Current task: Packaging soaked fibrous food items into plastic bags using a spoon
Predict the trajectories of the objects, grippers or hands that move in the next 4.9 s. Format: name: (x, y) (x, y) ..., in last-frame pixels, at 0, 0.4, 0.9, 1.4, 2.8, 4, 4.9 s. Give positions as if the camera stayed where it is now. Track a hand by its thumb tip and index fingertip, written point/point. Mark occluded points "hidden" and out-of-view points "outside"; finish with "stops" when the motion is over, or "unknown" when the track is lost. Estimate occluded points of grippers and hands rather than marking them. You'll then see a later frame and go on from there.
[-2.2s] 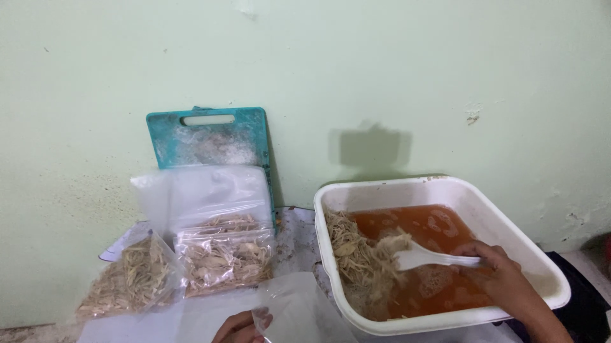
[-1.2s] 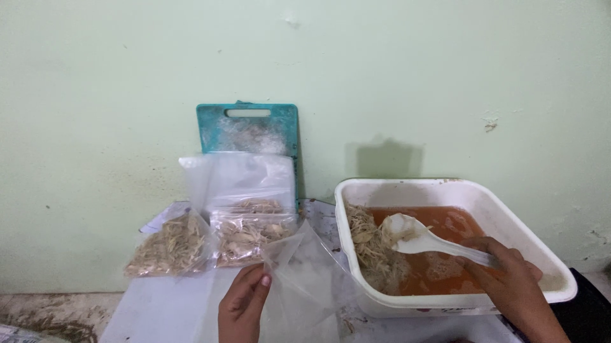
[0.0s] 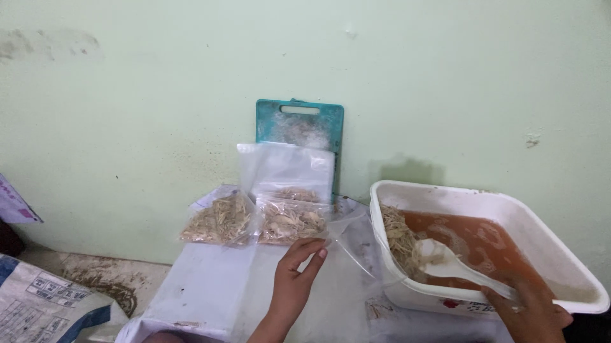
white plastic spoon: (460, 270) (484, 227) (414, 232) (356, 267) (396, 221) (399, 222) (518, 239)
clear plastic bag: (348, 272) (366, 267) (364, 271) (356, 280) (363, 265) (364, 249) (371, 245)
spoonful of soaked food fibers: (428, 252) (446, 206) (381, 235) hidden hidden hidden hidden
left hand: (324, 255)/(328, 247) (344, 242)/(347, 234) (351, 240)/(352, 230) (349, 241)/(353, 230) (348, 221)/(351, 213) (363, 206)/(366, 202) (352, 204)/(354, 197)
right hand: (488, 297)/(501, 270) (525, 259)/(524, 242) (431, 244)/(443, 224) (382, 266)/(370, 253) (419, 224)/(412, 210) (434, 235)/(423, 224) (565, 282)/(558, 265)

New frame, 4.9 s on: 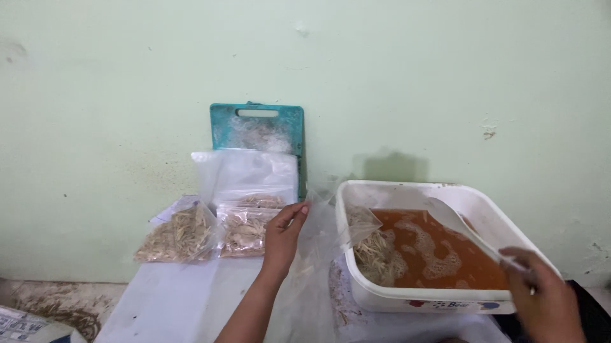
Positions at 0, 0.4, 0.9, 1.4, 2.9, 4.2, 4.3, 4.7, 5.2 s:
white plastic spoon: (470, 234) (461, 256) (481, 256) (442, 261) (420, 246) (421, 205) (424, 202) (422, 202) (410, 232)
clear plastic bag: (327, 252) (330, 255) (333, 253) (333, 245) (330, 233) (313, 248) (312, 248) (299, 250) (292, 249)
spoonful of soaked food fibers: hidden hidden hidden hidden (386, 240) (385, 184) (385, 179) (386, 179) (378, 211)
left hand: (306, 212)/(308, 204) (309, 215)/(313, 207) (309, 216)/(314, 207) (312, 216)/(317, 208) (305, 213)/(311, 205) (288, 224)/(293, 215) (287, 222)/(291, 212) (275, 222)/(279, 212) (266, 219)/(270, 209)
right hand: (512, 275)/(506, 258) (498, 293)/(498, 283) (502, 255)/(507, 264) (463, 260)/(461, 256) (450, 251)/(446, 245) (438, 228)/(441, 216) (437, 222)/(447, 213) (433, 220)/(444, 216) (426, 254)/(437, 240)

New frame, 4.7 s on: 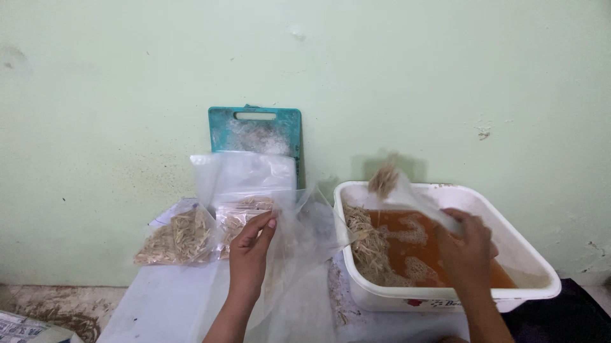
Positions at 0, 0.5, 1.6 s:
white plastic spoon: (420, 203) (409, 233) (412, 233)
clear plastic bag: (298, 252) (290, 252) (310, 253)
spoonful of soaked food fibers: (384, 180) (377, 212) (381, 212)
left hand: (273, 225)/(278, 215) (264, 223)/(268, 212) (285, 226)/(291, 215)
right hand: (431, 221)/(442, 217) (425, 255)/(435, 241) (426, 258)/(439, 243)

